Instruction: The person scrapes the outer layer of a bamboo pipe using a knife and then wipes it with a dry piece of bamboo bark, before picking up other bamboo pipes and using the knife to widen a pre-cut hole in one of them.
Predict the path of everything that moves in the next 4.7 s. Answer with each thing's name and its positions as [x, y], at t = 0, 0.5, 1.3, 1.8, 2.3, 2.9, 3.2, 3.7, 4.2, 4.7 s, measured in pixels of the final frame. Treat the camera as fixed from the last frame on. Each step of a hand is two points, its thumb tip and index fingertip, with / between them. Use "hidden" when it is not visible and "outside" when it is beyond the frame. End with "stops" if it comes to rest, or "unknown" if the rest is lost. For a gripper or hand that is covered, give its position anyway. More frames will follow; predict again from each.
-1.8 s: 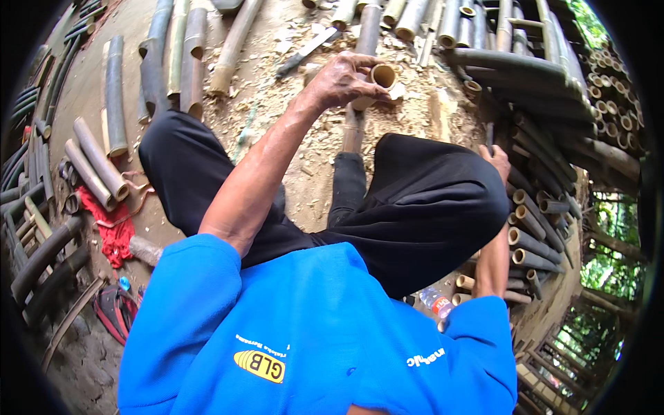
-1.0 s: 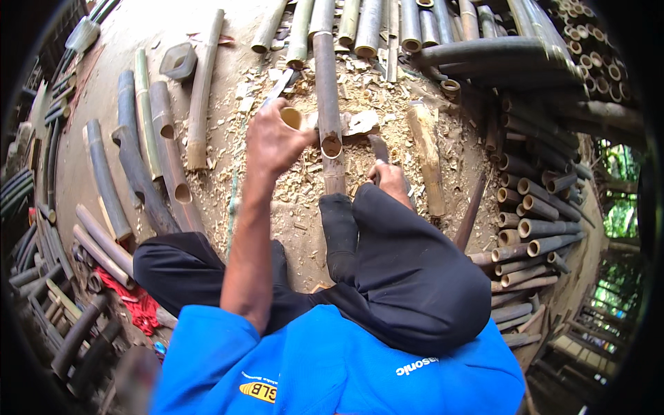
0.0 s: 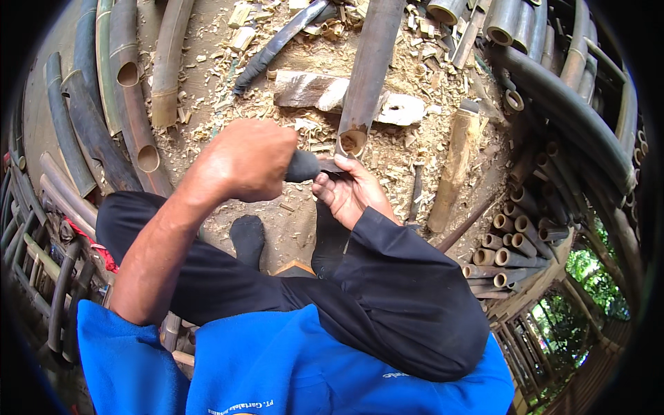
broad-bladed knife with wrapped wooden handle: [316, 166] [356, 201] [374, 170] [384, 153] [359, 136] [373, 162] [353, 169] [317, 183] [293, 174] [411, 199]
left hand: [268, 173]/[265, 161] [349, 240]/[335, 222] [322, 156]/[318, 150] [399, 194]/[431, 187] [401, 153]/[435, 108] [406, 204]/[445, 149] [344, 209]/[409, 190] [273, 193]/[272, 182] [269, 207]/[267, 188] [366, 249]/[366, 213]
right hand: [343, 158]/[323, 160] [358, 173]/[353, 191] [367, 139]/[343, 130] [396, 180]/[400, 170] [400, 134]/[400, 118] [389, 201]/[381, 171] [344, 171]/[340, 158] [335, 167]/[313, 166] [325, 153]/[309, 165] [398, 179]/[403, 195]

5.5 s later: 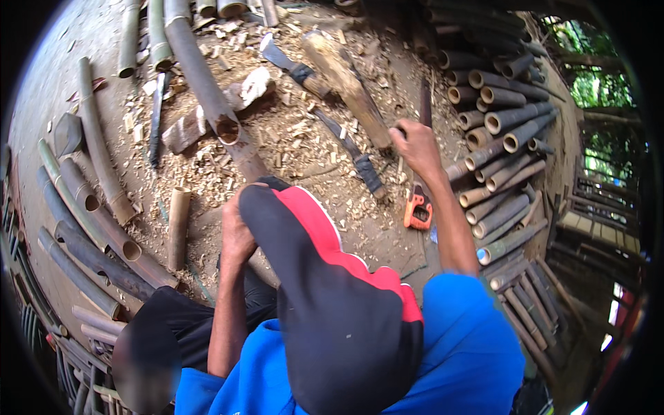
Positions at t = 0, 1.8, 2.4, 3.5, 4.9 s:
metal chisel: hidden [217, 103] [277, 125] [241, 82] [172, 146]
worn wooden club mallet: [351, 88] [329, 72] [357, 130] [287, 88] [119, 107]
left hand: [268, 205]/[266, 191] [185, 79]/[201, 83] [312, 124]/[300, 120] [268, 78]/[263, 86] [142, 139]/[148, 138]
right hand: [391, 132]/[394, 133] [339, 110]/[353, 84] [362, 157]/[362, 127] [301, 150]/[327, 66] [194, 125]/[141, 40]

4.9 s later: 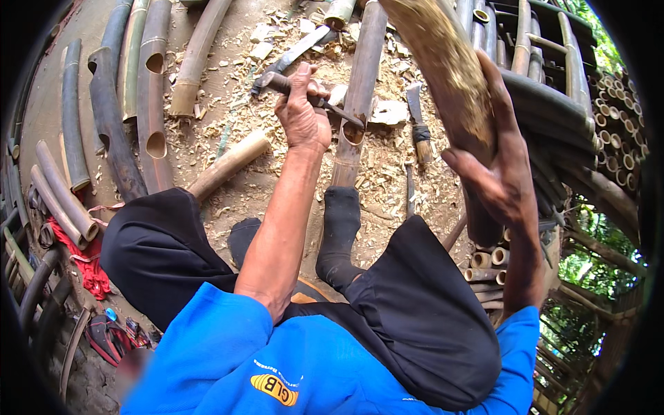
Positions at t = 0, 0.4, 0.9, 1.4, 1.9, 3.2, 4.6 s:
dark bamboo pipe with one hole: [360, 95] [360, 95] [360, 95] [360, 95] [360, 95] [360, 95] [360, 71]
metal chisel: [314, 100] [329, 113] [344, 127] [345, 136] hidden [248, 109] [248, 109]
worn wooden club mallet: [459, 88] [316, 100] [352, 82] [353, 53] [343, 86] [453, 132] [470, 143]
left hand: [308, 69]/[309, 73] [337, 108]/[324, 94] [355, 114]/[349, 102] [353, 120]/[363, 124] [369, 124]/[364, 104] [224, 153]/[205, 109] [212, 135]/[233, 64]
right hand: [456, 156]/[480, 60] [398, 137]/[347, 79] [428, 148]/[395, 67] [430, 136]/[422, 45] [433, 159]/[402, 77] [455, 165]/[481, 144] [421, 159]/[430, 152]

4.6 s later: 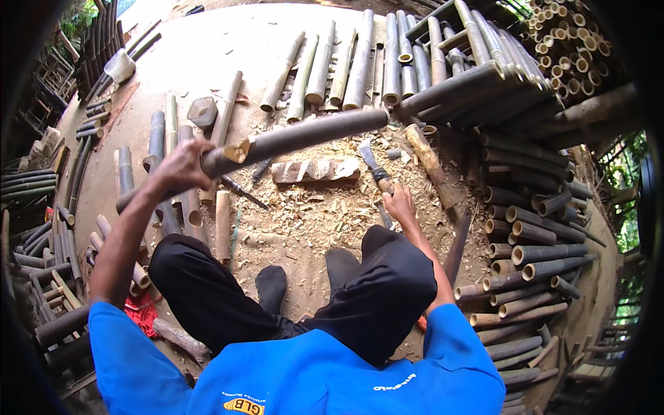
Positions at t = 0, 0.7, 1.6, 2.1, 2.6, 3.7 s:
broad-bladed knife with wrapped wooden handle: [378, 171] [413, 182] [397, 160] [404, 177] [419, 184] [413, 173]
dark bamboo pipe with one hole: [272, 143] [316, 208] [316, 208] [329, 212] [320, 221] [312, 235]
long tan bamboo pipe: [222, 127] [222, 127] [238, 152] [319, 183] [309, 198] [310, 213]
left hand: [208, 188]/[215, 157] [260, 173]/[252, 155] [243, 179]/[240, 166] [285, 219]/[280, 198] [271, 226]/[262, 206] [225, 247]/[223, 252]
right hand: [384, 195]/[393, 188] [417, 202]/[425, 196] [393, 169]/[398, 162] [400, 186]/[403, 179] [417, 193]/[422, 178] [405, 179]/[409, 179]

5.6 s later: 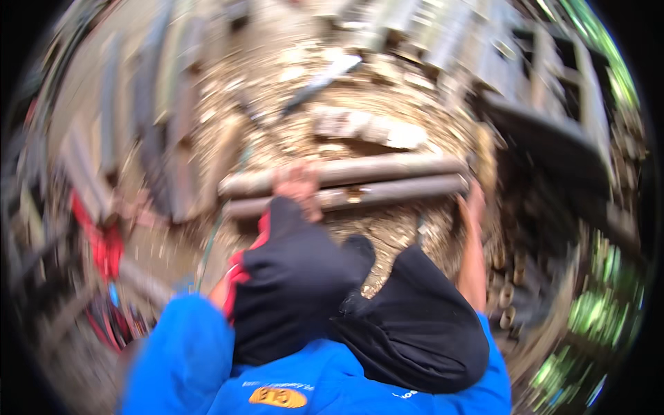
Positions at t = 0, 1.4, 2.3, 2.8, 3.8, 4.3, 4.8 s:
broad-bladed knife with wrapped wooden handle: hidden [377, 210] [373, 206] [353, 212] [396, 248] [446, 236] [446, 236]
left hand: [315, 193]/[314, 163] [316, 216]/[315, 160] [315, 213]/[317, 158] [316, 211]/[317, 156] [315, 206]/[317, 154] [280, 223]/[281, 194] [287, 224]/[281, 199]
right hand: [458, 197]/[471, 179] [376, 218]/[377, 211] [371, 213]/[376, 215] [353, 219]/[354, 212] [409, 232]/[415, 224] [465, 220]/[472, 207] unknown

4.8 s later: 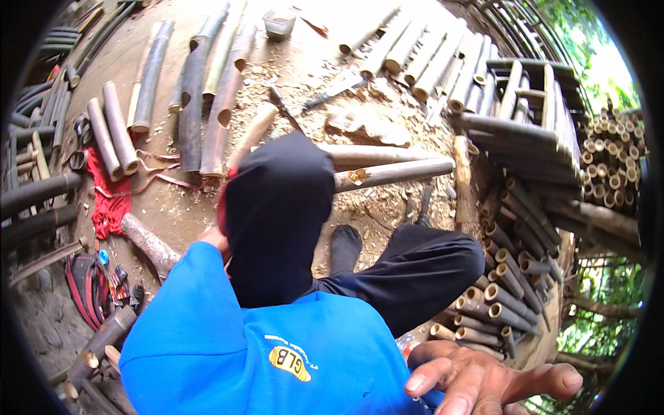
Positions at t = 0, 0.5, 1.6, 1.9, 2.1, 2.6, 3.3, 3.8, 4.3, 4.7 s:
dark bamboo pipe with one hole: [358, 177] [262, 101] [253, 80] stops
long tan bamboo pipe: [358, 156] [358, 156] [367, 161] [362, 151] [363, 154] [368, 155] [370, 136] stops
long machete with black handle: [333, 91] [333, 91] [333, 91] [333, 91] [333, 91] [333, 91] [329, 93] [314, 59] [277, 18] [269, 19]
left hand: [293, 198]/[291, 176] [236, 168]/[223, 157] [349, 177]/[346, 157] [361, 169]/[359, 162] [362, 173]/[359, 167] [371, 169]/[362, 164] [304, 100]/[306, 90] [304, 66]/[308, 71] [269, 8]/[279, 9] [257, 13]/[266, 11]

